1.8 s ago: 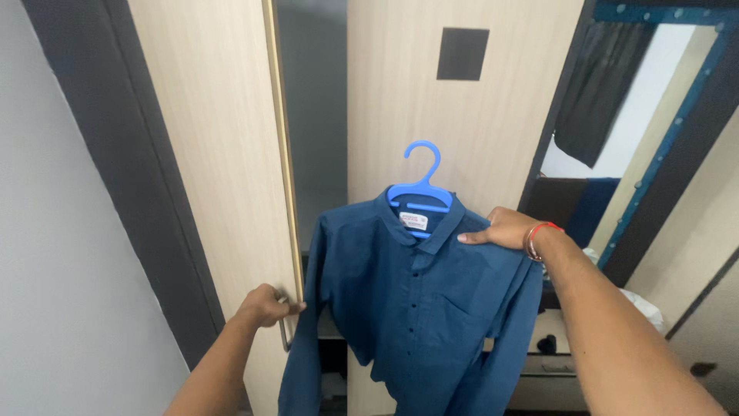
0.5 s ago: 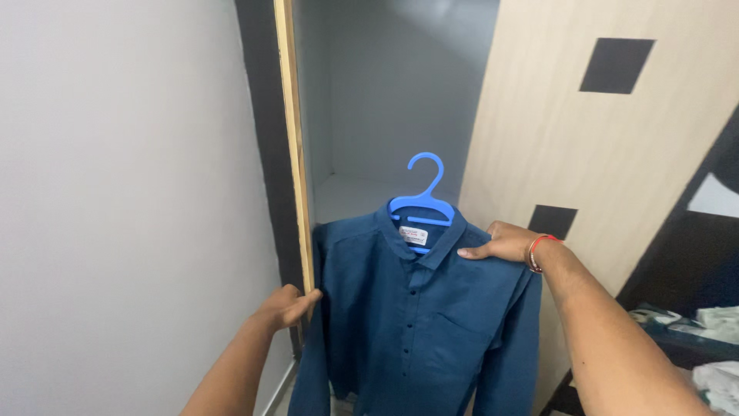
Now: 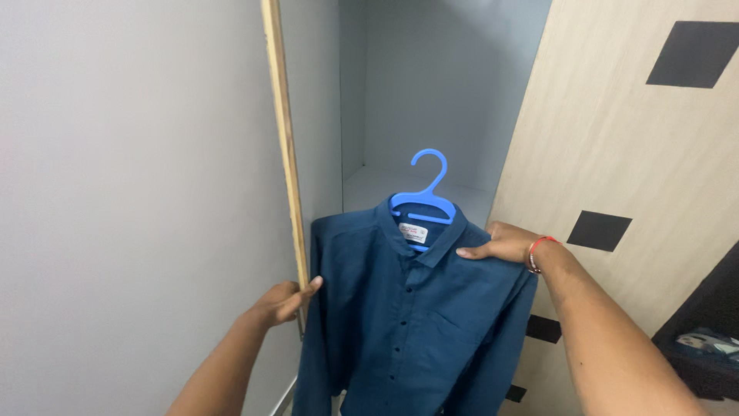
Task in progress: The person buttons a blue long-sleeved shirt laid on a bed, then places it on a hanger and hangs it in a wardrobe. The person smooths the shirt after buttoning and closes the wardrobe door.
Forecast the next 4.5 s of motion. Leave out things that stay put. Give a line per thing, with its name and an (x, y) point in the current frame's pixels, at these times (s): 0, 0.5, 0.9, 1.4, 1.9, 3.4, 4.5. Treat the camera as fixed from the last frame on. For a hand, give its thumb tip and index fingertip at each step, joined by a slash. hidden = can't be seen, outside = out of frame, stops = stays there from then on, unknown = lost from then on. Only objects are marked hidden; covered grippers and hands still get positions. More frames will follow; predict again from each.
dark blue long-sleeved shirt: (410, 321) (383, 306) (364, 306) (355, 301) (349, 296) (372, 305) (363, 277)
blue plastic hanger: (424, 198) (384, 185) (360, 192) (355, 192) (345, 191) (371, 202) (374, 185)
wooden wardrobe door: (303, 179) (281, 173) (275, 173) (282, 167) (286, 159) (267, 113) (267, 113)
wooden wardrobe door with black squares: (606, 185) (606, 185) (606, 185) (606, 185) (606, 185) (606, 185) (569, 172)
left hand: (323, 277)/(303, 298) (283, 272)/(266, 269) (259, 267)/(251, 271) (257, 265)/(251, 275) (254, 263)/(253, 267) (336, 239)/(321, 226) (336, 206)/(330, 204)
right hand: (458, 255)/(485, 243) (423, 238)/(448, 220) (402, 242)/(424, 225) (395, 239)/(416, 229) (385, 235)/(406, 218) (414, 248)/(435, 233) (467, 250)/(472, 237)

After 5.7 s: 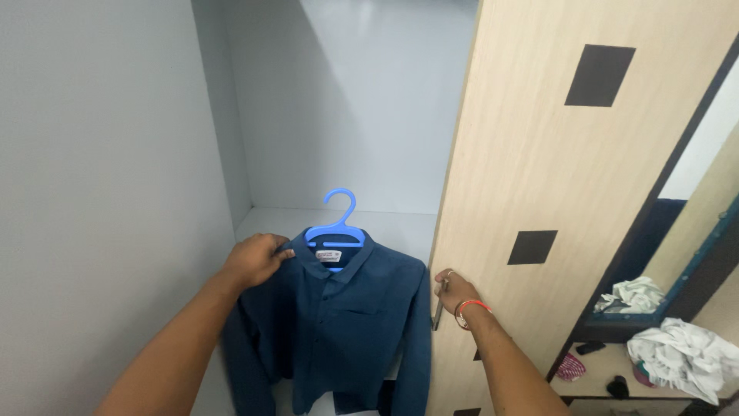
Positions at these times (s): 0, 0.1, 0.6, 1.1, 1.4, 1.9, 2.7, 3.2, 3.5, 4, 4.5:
dark blue long-sleeved shirt: (329, 328) (331, 328) (340, 324) (360, 331) (374, 343) (391, 367) (439, 403) outside outside outside outside
blue plastic hanger: (336, 228) (339, 229) (353, 232) (377, 242) (391, 250) (409, 271) (479, 306) (523, 325) (539, 338) (566, 351) (566, 351)
wooden wardrobe door with black squares: (545, 202) (543, 204) (543, 207) (552, 208) (562, 213) (574, 227) (624, 245) (664, 255) (678, 259) (696, 270) (700, 276)
left hand: (294, 253)/(287, 253) (296, 254)/(290, 254) (310, 254)/(305, 252) (334, 259)/(332, 256) (346, 262)/(346, 258) (363, 278)/(366, 272) (430, 305)/(430, 302) (470, 319)/(469, 316) (480, 325)/(478, 324) (503, 333)/(502, 328) (503, 330)/(504, 327)
right hand: (437, 289)/(438, 281) (439, 291)/(440, 283) (449, 293)/(449, 293) (466, 313)/(478, 310) (485, 325)/(492, 321) (510, 344)/(514, 336) (572, 383)/(576, 373) (612, 400)/(608, 387) (635, 405)/(633, 390) outside outside

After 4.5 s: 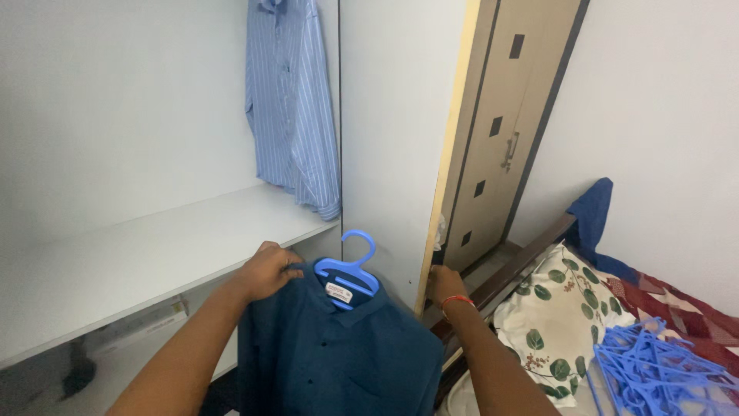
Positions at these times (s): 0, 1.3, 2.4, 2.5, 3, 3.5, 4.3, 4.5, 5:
dark blue long-sleeved shirt: (331, 352) (307, 312) (261, 231) (257, 222) (238, 188) (197, 172) (99, 154) (87, 150) (53, 138)
blue plastic hanger: (350, 267) (314, 188) (252, 60) (247, 53) (211, 4) outside outside outside outside
wooden wardrobe door with black squares: (398, 173) (386, 138) (386, 138) (386, 138) (386, 138) (386, 138) (386, 138) (386, 138) hidden
left hand: (300, 275)/(301, 272) (265, 216)/(264, 208) (164, 105)/(150, 106) (158, 98)/(143, 96) (120, 54)/(99, 60) (50, 31)/(23, 29) outside outside outside
right hand: (427, 281)/(428, 278) (378, 237)/(379, 241) (330, 120)/(340, 124) (326, 113)/(334, 115) (309, 65)/(311, 69) (257, 45)/(262, 46) (147, 35)/(149, 32) (133, 31)/(134, 29) (101, 20)/(102, 20)

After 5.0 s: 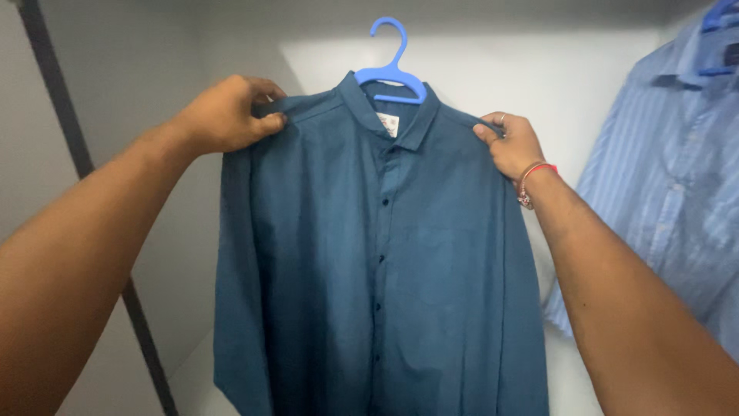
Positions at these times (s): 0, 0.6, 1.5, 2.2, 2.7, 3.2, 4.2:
dark blue long-sleeved shirt: (379, 254) (335, 239) (255, 184) (245, 123) (221, 106) (206, 109) (184, 130)
blue plastic hanger: (390, 72) (330, 65) (250, 30) (237, 1) outside outside (147, 2)
left hand: (282, 123)/(277, 101) (221, 109)/(212, 89) (145, 31)/(122, 12) outside outside outside (87, 52)/(51, 11)
right hand: (475, 128)/(475, 128) (409, 119)/(412, 116) (326, 92)/(337, 87) (301, 61)/(304, 63) (270, 45)/(269, 43) (247, 33)/(259, 43) (211, 46)/(219, 52)

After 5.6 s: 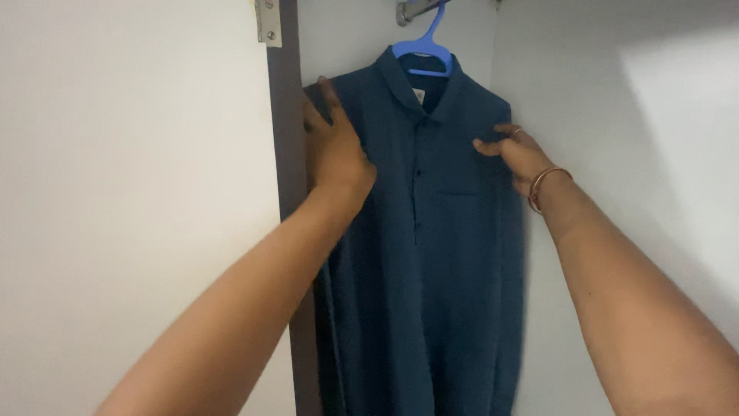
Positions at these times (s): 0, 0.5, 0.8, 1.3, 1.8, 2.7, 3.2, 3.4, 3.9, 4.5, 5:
dark blue long-sleeved shirt: (418, 237) (440, 255) (453, 274) (481, 295) (526, 314) outside stops
blue plastic hanger: (423, 45) (453, 62) (453, 62) (453, 62) (453, 62) (453, 62) (453, 62) (453, 62) hidden hidden hidden
left hand: (372, 165)/(317, 82) (391, 253)/(372, 205) (401, 301)/(355, 272) (413, 354)/(356, 308) (447, 407)/(388, 368) outside/(473, 404) outside outside outside outside unknown
right hand: (471, 148)/(497, 129) (481, 214)/(505, 203) (485, 241)/(511, 232) (514, 268)/(531, 262) (563, 289)/(567, 296) (660, 384)/(661, 366) outside outside outside outside unknown

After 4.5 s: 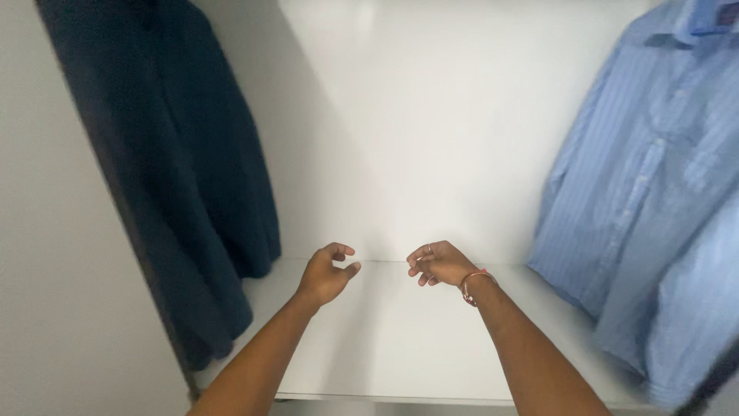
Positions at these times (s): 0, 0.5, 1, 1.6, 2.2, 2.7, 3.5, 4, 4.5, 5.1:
left hand: (358, 265)/(350, 255) (459, 294)/(448, 281) (525, 340)/(510, 323) (595, 406)/(571, 378) outside outside outside outside outside outside
right hand: (415, 263)/(412, 266) (503, 306)/(497, 306) (588, 367)/(580, 365) outside outside outside outside unknown

